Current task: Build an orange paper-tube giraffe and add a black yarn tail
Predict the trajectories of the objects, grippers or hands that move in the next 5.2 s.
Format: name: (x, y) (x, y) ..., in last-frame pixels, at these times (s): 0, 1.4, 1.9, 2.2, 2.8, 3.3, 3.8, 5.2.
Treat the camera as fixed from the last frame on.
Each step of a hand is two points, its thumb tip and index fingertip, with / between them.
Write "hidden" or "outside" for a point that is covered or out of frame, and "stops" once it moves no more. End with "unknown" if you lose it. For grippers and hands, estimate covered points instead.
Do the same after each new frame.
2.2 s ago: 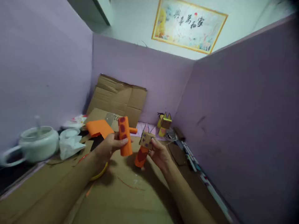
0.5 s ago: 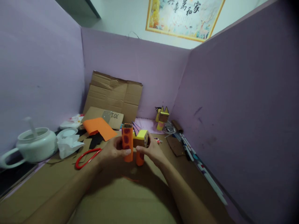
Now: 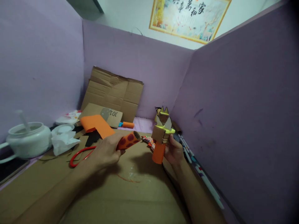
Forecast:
cardboard giraffe head with orange tube: (161, 137) (156, 140) (154, 142) (154, 142) (154, 142) (153, 142) (155, 137) (158, 143)
left hand: (124, 150)/(129, 138) (120, 145)/(120, 135) (122, 145)/(122, 139) (121, 145)/(121, 139) (123, 146)/(122, 139) (122, 148)/(122, 140) (130, 141)/(129, 135) (128, 150)/(127, 141)
right hand: (169, 134)/(162, 131) (160, 143)/(160, 130) (159, 147)/(158, 136) (158, 148)/(155, 136) (158, 149)/(154, 136) (157, 149)/(154, 134) (158, 142)/(153, 136) (151, 155)/(151, 138)

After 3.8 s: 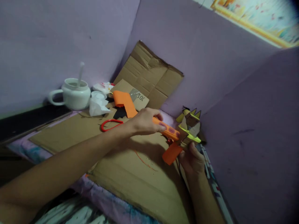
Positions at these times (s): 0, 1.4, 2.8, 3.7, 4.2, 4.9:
orange paper tube with dark spots: (166, 129) (166, 133) (171, 132) (166, 133) (163, 130) (157, 130)
cardboard giraffe head with orange tube: (187, 136) (191, 143) (189, 143) (189, 143) (187, 142) (181, 143)
left hand: (165, 129)/(163, 123) (163, 137)/(164, 128) (166, 130)/(170, 120) (164, 129)/(162, 128) (165, 126)/(160, 125) (157, 120)/(154, 123)
right hand: (191, 142)/(184, 133) (180, 152)/(185, 135) (179, 151)/(180, 147) (181, 152)/(181, 138) (188, 145)/(179, 133) (173, 154)/(176, 135)

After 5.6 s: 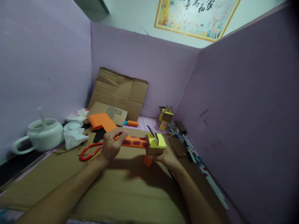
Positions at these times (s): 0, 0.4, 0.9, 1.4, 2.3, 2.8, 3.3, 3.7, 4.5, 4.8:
orange paper tube with dark spots: (131, 142) (131, 142) (133, 137) (154, 119) (151, 121) (148, 122) (143, 122) (131, 131) (128, 139) (129, 141)
left hand: (127, 133)/(127, 137) (127, 134)/(127, 138) (128, 123)/(130, 122) (136, 130)/(132, 125) (139, 137)/(137, 140) (136, 136)/(133, 138) (112, 117)/(111, 114) (113, 116)/(118, 118) (126, 129)/(126, 133) (128, 129)/(127, 135)
right hand: (148, 157)/(151, 138) (148, 158)/(150, 140) (152, 154)/(149, 139) (163, 136)/(148, 139) (162, 138)/(142, 144) (160, 138)/(143, 143) (159, 140)/(146, 140) (153, 144)/(150, 135) (151, 149)/(152, 137) (150, 151)/(150, 138)

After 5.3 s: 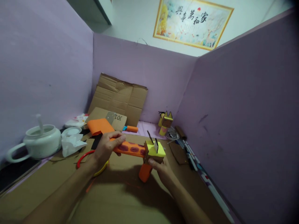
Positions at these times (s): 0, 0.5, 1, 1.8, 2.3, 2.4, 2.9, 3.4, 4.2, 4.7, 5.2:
orange paper tube with dark spots: (128, 148) (127, 148) (128, 149) (129, 144) (128, 149) (129, 149) (129, 150) (127, 149) (129, 150) (140, 136) (138, 138)
cardboard giraffe head with orange tube: (154, 154) (154, 154) (154, 154) (159, 150) (154, 153) (154, 154) (153, 154) (153, 153) (153, 154) (166, 147) (164, 148)
left hand: (126, 137)/(124, 144) (126, 137)/(124, 144) (126, 138)/(125, 144) (117, 129)/(121, 127) (127, 135)/(126, 144) (127, 136)/(126, 143) (128, 136)/(126, 144) (125, 136)/(124, 142) (127, 134)/(126, 145) (113, 125)/(119, 127) (141, 156)/(140, 146)
right hand: (149, 159)/(148, 146) (149, 160)/(148, 147) (149, 160)/(148, 147) (151, 160)/(156, 145) (146, 162)/(152, 145) (147, 162)/(151, 146) (145, 164)/(152, 141) (145, 165)/(151, 143) (146, 165)/(150, 147) (155, 154)/(160, 143) unknown

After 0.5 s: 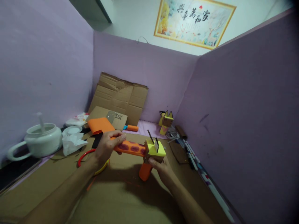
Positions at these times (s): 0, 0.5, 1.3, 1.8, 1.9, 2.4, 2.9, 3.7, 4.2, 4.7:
orange paper tube with dark spots: (128, 147) (129, 148) (130, 143) (129, 148) (129, 148) (130, 149) (127, 148) (129, 149) (141, 135) (138, 137)
cardboard giraffe head with orange tube: (154, 153) (155, 153) (160, 149) (154, 152) (154, 153) (154, 153) (153, 152) (154, 153) (167, 147) (164, 148)
left hand: (127, 136)/(125, 143) (127, 137)/(125, 143) (117, 128)/(122, 126) (128, 134)/(127, 143) (128, 135)/(127, 143) (129, 135)/(126, 143) (126, 135)/(124, 141) (128, 133)/(126, 144) (114, 124)/(120, 126) (141, 155)/(140, 145)
right hand: (149, 159)/(149, 146) (149, 159)/(149, 146) (152, 159)/(156, 145) (147, 161)/(152, 144) (147, 161)/(152, 146) (146, 163)/(153, 140) (145, 164)/(152, 142) (146, 164)/(151, 146) (155, 153)/(161, 143) unknown

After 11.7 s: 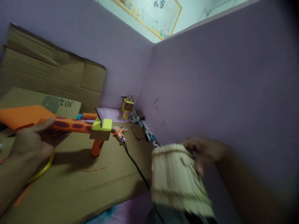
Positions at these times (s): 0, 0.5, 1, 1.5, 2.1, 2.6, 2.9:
orange paper tube with dark spots: hidden (60, 124) (60, 125) (56, 122) (90, 115) (82, 123) (81, 125)
cardboard giraffe head with orange tube: hidden (95, 126) (96, 128) (93, 122) (116, 124) (113, 127) (113, 128)
small wooden stick basket: (178, 180) (117, 104) (111, 103) (111, 107) stops
right hand: (206, 180)/(186, 167) (119, 108)/(120, 101) (110, 104)/(111, 102) (116, 106)/(115, 105) (117, 125)/(115, 119) (113, 130)/(111, 123) (113, 133)/(113, 121)

